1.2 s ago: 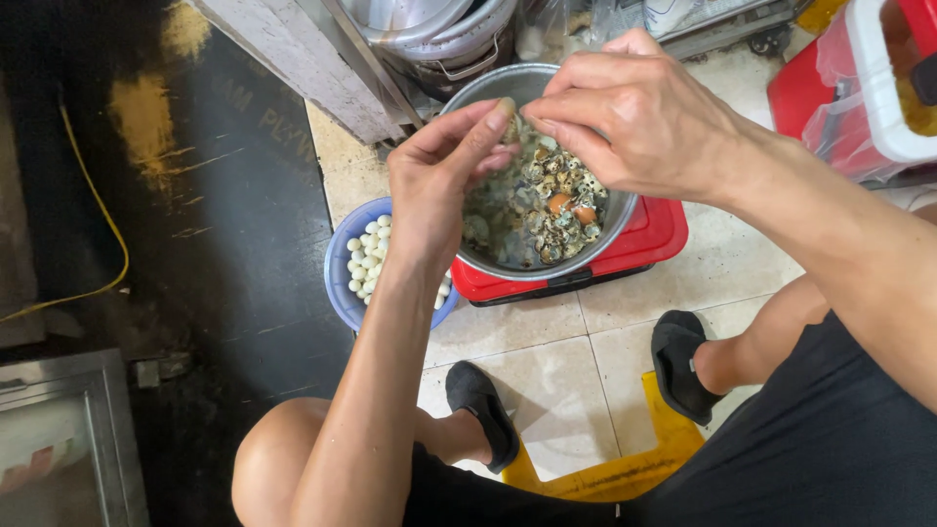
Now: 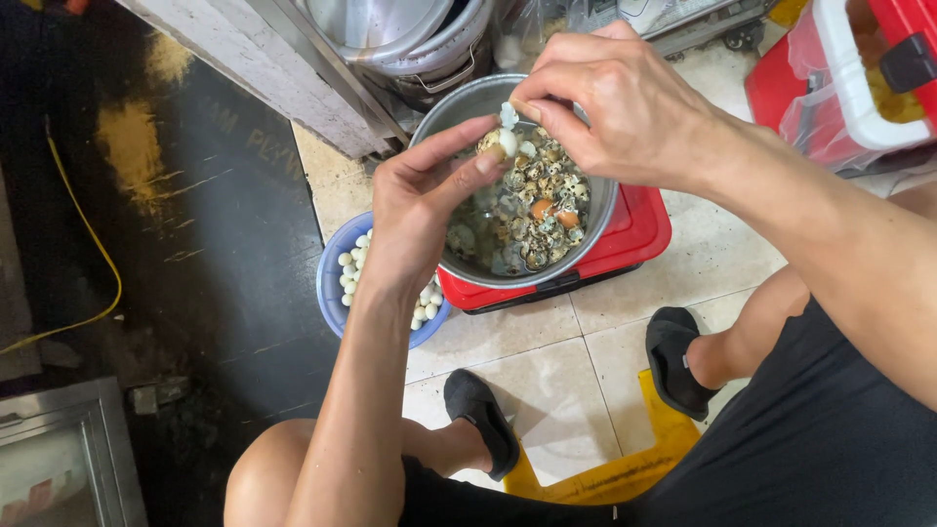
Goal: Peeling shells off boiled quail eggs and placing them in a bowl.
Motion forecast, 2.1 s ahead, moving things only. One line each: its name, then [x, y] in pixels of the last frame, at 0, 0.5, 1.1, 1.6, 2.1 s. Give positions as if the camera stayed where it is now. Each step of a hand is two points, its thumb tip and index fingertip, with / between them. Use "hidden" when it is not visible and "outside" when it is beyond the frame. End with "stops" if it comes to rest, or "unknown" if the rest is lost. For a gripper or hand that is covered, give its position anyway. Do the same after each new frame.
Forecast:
left hand: [490, 163]/[490, 121] [472, 141]/[470, 110] [478, 141]/[476, 120] [475, 150]/[469, 105] [466, 144]/[484, 109]
right hand: [533, 115]/[527, 107] [522, 142]/[513, 125] [531, 151]/[516, 137] [535, 125]/[526, 118] [523, 129]/[523, 115]

